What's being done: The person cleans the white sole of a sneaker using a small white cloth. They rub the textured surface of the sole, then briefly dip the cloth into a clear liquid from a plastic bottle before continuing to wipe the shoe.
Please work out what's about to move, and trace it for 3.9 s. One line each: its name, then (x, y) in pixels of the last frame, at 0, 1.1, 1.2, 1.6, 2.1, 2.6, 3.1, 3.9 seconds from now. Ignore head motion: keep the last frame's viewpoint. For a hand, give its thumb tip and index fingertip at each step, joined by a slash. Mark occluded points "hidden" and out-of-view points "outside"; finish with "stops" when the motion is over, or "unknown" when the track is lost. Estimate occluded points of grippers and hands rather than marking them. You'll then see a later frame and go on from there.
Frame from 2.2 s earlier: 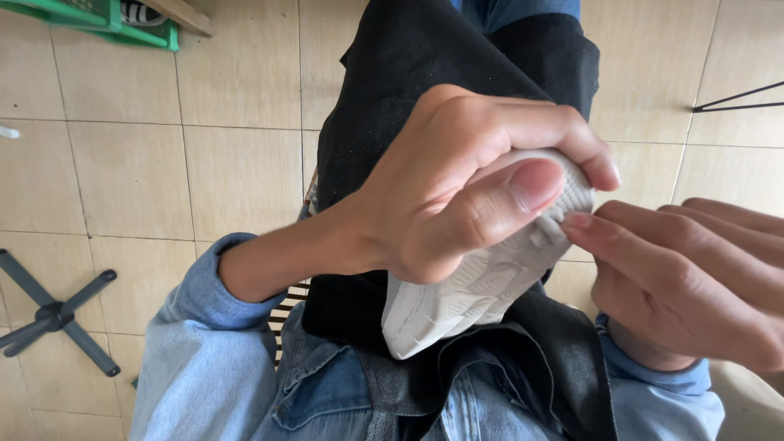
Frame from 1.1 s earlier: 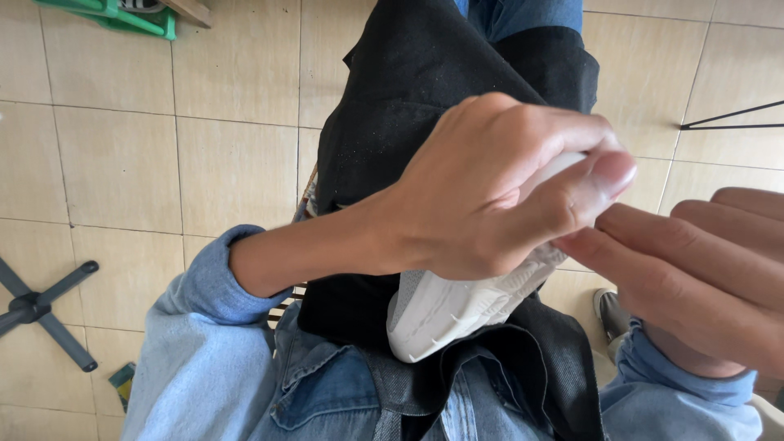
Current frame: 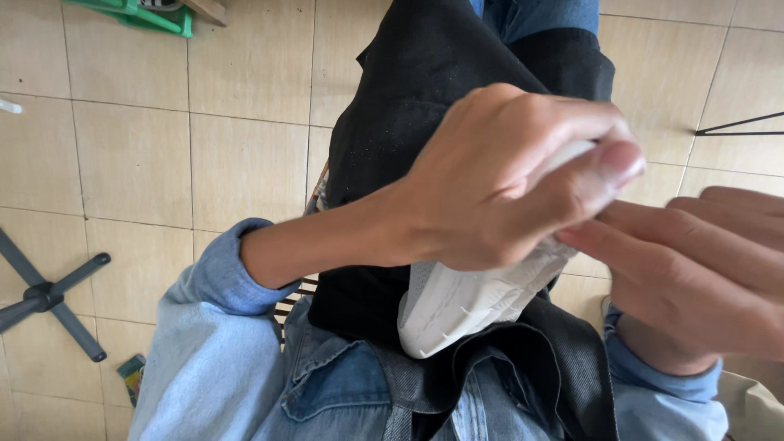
grey sneaker with white textured sole: (496, 263) (491, 264) (492, 260) (490, 266) (489, 258) (492, 253) (496, 251) (515, 247)
small white cloth wad: (555, 249) (546, 252) (554, 242) (554, 230) (554, 213) (538, 229) (537, 204) (682, 232)
left hand: (617, 158)/(602, 200) (609, 167)/(598, 205) (606, 163)/(588, 205) (606, 166)/(587, 208) (590, 136)/(611, 187) (555, 115)/(621, 181) (563, 119)/(606, 172) (570, 151)/(616, 175)
right hand: (611, 224)/(562, 229) (615, 255)/(560, 233) (608, 231)/(563, 234) (595, 260)/(550, 226) (585, 230)/(539, 216) (598, 195)/(551, 225) (590, 216)/(549, 193) (724, 245)/(704, 229)

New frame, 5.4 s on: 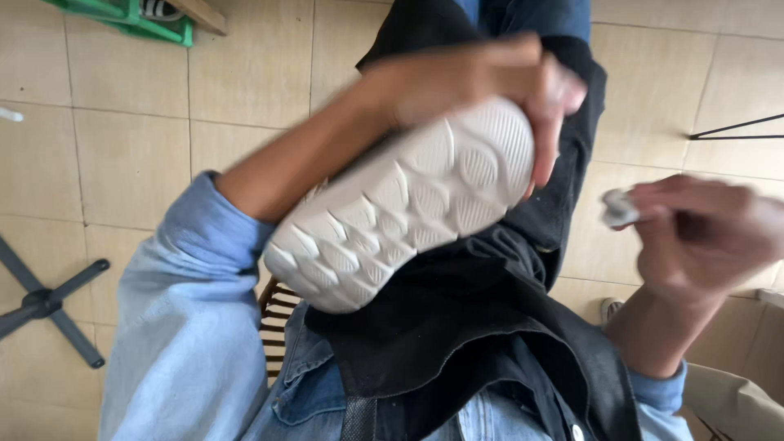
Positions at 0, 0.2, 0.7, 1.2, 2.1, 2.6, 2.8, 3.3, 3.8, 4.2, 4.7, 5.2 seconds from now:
grey sneaker with white textured sole: (402, 206) (395, 235) (401, 248) (403, 248) (403, 250) (394, 253) (394, 245) (398, 258) (398, 258) (394, 256) (444, 129) (502, 39)
small white cloth wad: (619, 208) (515, 230) (488, 239) (484, 234) (468, 207) (477, 197) (472, 184) (568, 184) (579, 176) (628, 158) (696, 4) outside
thin metal pick tool: hidden hidden hidden hidden hidden hidden hidden hidden (602, 176) (689, 154) outside outside
left hand: (567, 102)/(533, 173) (508, 167)/(505, 224) (513, 172)/(490, 181) (520, 177)/(499, 217) (511, 171)/(506, 196) (518, 166)/(483, 185) (532, 147)/(487, 200) (581, 189)/(591, 180) (584, 194)/(583, 174) (526, 223)/(552, 177) (537, 100)/(533, 74) outside
right hand: (647, 187)/(639, 194) (554, 229)/(534, 231) (521, 234)/(498, 246) (507, 230)/(490, 241) (512, 231)/(475, 217) (504, 192)/(480, 201) (498, 181)/(480, 187) (563, 181)/(564, 186) (573, 179)/(581, 173) (653, 160)/(653, 145) (732, 1)/outside outside

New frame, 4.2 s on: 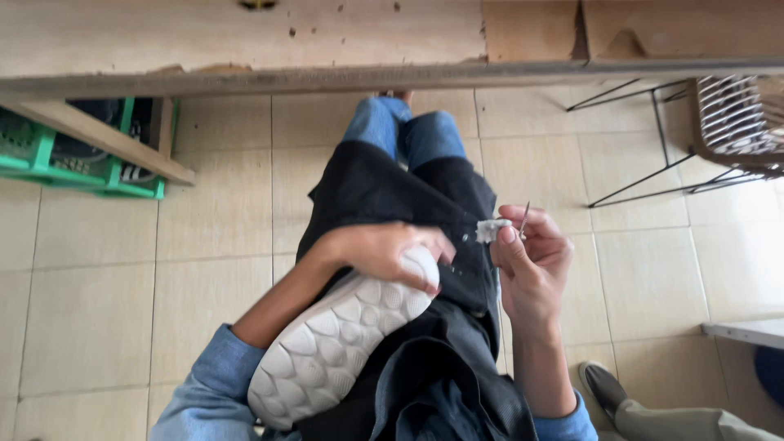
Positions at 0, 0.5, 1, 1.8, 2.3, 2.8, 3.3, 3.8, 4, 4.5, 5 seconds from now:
grey sneaker with white textured sole: (343, 333) (382, 227) (418, 99) stops
small white cloth wad: (491, 230) (499, 138) (525, 38) outside outside outside outside outside outside outside outside
thin metal pick tool: (524, 222) (534, 128) (570, 24) outside outside outside outside outside outside outside outside
left hand: (439, 288)/(456, 252) (447, 199)/(441, 182) (470, 136)/(470, 132) outside outside outside outside outside outside outside outside
right hand: (505, 229)/(503, 219) (516, 135)/(514, 130) (538, 34)/(544, 25) outside outside outside outside outside outside outside outside

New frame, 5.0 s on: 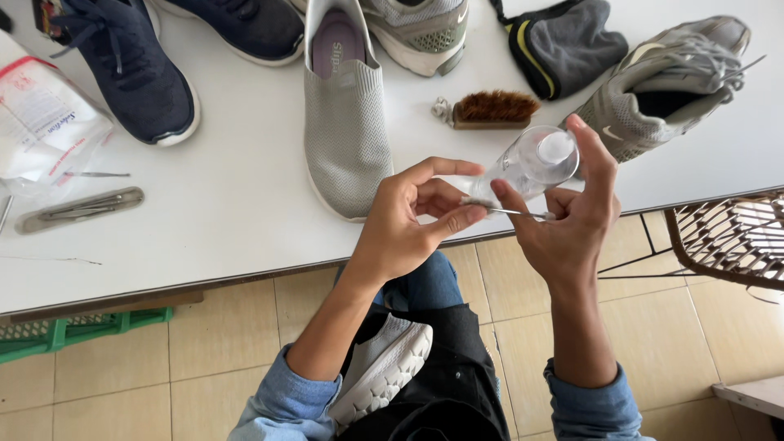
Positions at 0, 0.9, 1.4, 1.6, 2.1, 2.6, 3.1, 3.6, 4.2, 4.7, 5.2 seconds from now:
grey sneaker with white textured sole: (382, 367) (382, 367) (382, 367) (382, 367) (382, 367) (382, 367) (382, 367) (372, 385) (369, 405) outside outside
small white cloth wad: (478, 203) (476, 262) (467, 258) (468, 268) (474, 282) (482, 297) (488, 317) (480, 350) (429, 368) (467, 405) outside
thin metal pick tool: (521, 213) (530, 301) (507, 297) (487, 285) (509, 303) (532, 320) hidden hidden hidden hidden hidden
left hand: (485, 215)/(484, 182) (473, 281)/(470, 241) (471, 270)/(472, 257) (467, 275)/(469, 257) (465, 290)/(476, 273) (476, 304)/(481, 292) (483, 323)/(484, 311) (421, 355)/(433, 334) (394, 354)/(424, 363) (411, 356)/(441, 397) (457, 439)/outside
right hand: (499, 181)/(567, 135) (489, 266)/(498, 271) (479, 283)/(499, 253) (490, 286)/(493, 277) (492, 281)/(497, 288) (466, 310)/(492, 298) (489, 312)/(493, 315) (483, 350)/(485, 351) (428, 376)/(431, 371) (460, 408)/(469, 418) outside

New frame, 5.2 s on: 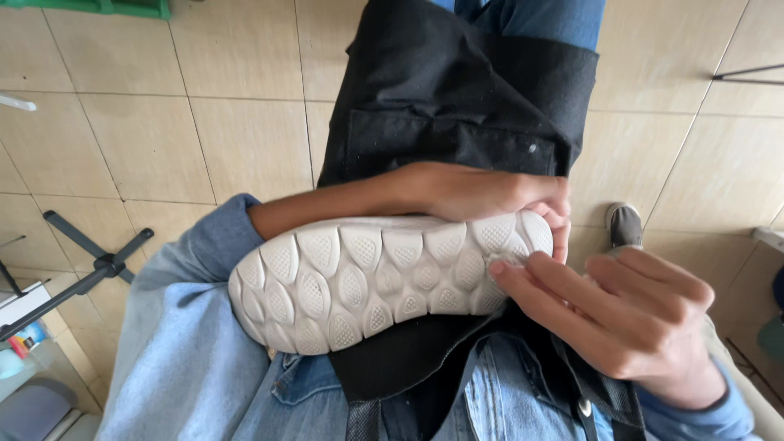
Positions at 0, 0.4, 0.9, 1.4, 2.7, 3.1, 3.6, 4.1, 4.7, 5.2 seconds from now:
grey sneaker with white textured sole: (390, 282) (379, 292) (374, 291) (373, 286) (379, 286) (375, 275) (383, 250) stops
small white cloth wad: (502, 260) (486, 266) (494, 264) (473, 249) (500, 271) (503, 218) (604, 153) (604, 127) (614, 108) (612, 77)
thin metal pick tool: hidden (564, 278) (565, 263) (563, 259) (579, 251) hidden hidden hidden hidden hidden
left hand: (573, 201)/(552, 273) (561, 214)/(547, 284) (562, 213)/(549, 265) (566, 197)/(527, 260) (562, 204)/(544, 251) (556, 173)/(546, 254) (609, 155)/(614, 146) (614, 139)/(614, 116) (624, 101)/(616, 76) (615, 85)/(624, 66)
right hand: (532, 250)/(508, 265) (528, 260)/(496, 269) (524, 247)/(496, 266) (500, 240)/(489, 249) (518, 246)/(508, 259) (538, 202)/(516, 216) (599, 158)/(608, 157) (589, 145)/(603, 144) (611, 114)/(626, 121) (624, 114)/(621, 101)

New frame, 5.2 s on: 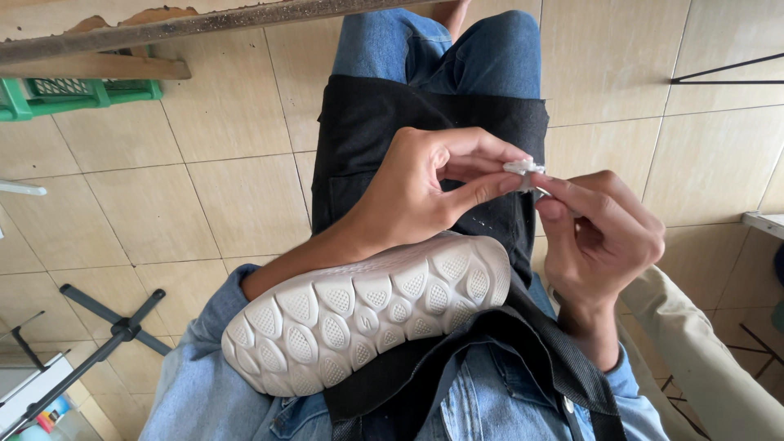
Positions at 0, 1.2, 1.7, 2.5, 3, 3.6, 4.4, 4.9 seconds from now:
grey sneaker with white textured sole: (366, 312) (366, 312) (364, 332) (368, 332) (369, 333) (369, 329) (372, 327) (395, 223)
small white cloth wad: (524, 170) (520, 219) (441, 294) (427, 310) (407, 310) (435, 293) (410, 328) (554, 210)
thin metal pick tool: hidden hidden hidden hidden hidden (503, 303) (466, 325) hidden
left hand: (521, 186)/(530, 164) (507, 240)/(514, 223) (522, 223)/(495, 293) (517, 219)/(495, 286) (507, 223)/(494, 288) (496, 222)/(493, 278) (497, 223)/(492, 278) (440, 75)/(492, 140)
right hand: (541, 196)/(540, 181) (531, 210)/(530, 227) (482, 283)/(449, 296) (459, 304)/(434, 309) (443, 295)/(412, 305) (455, 289)/(436, 298) (440, 313)/(415, 322) (561, 204)/(568, 199)

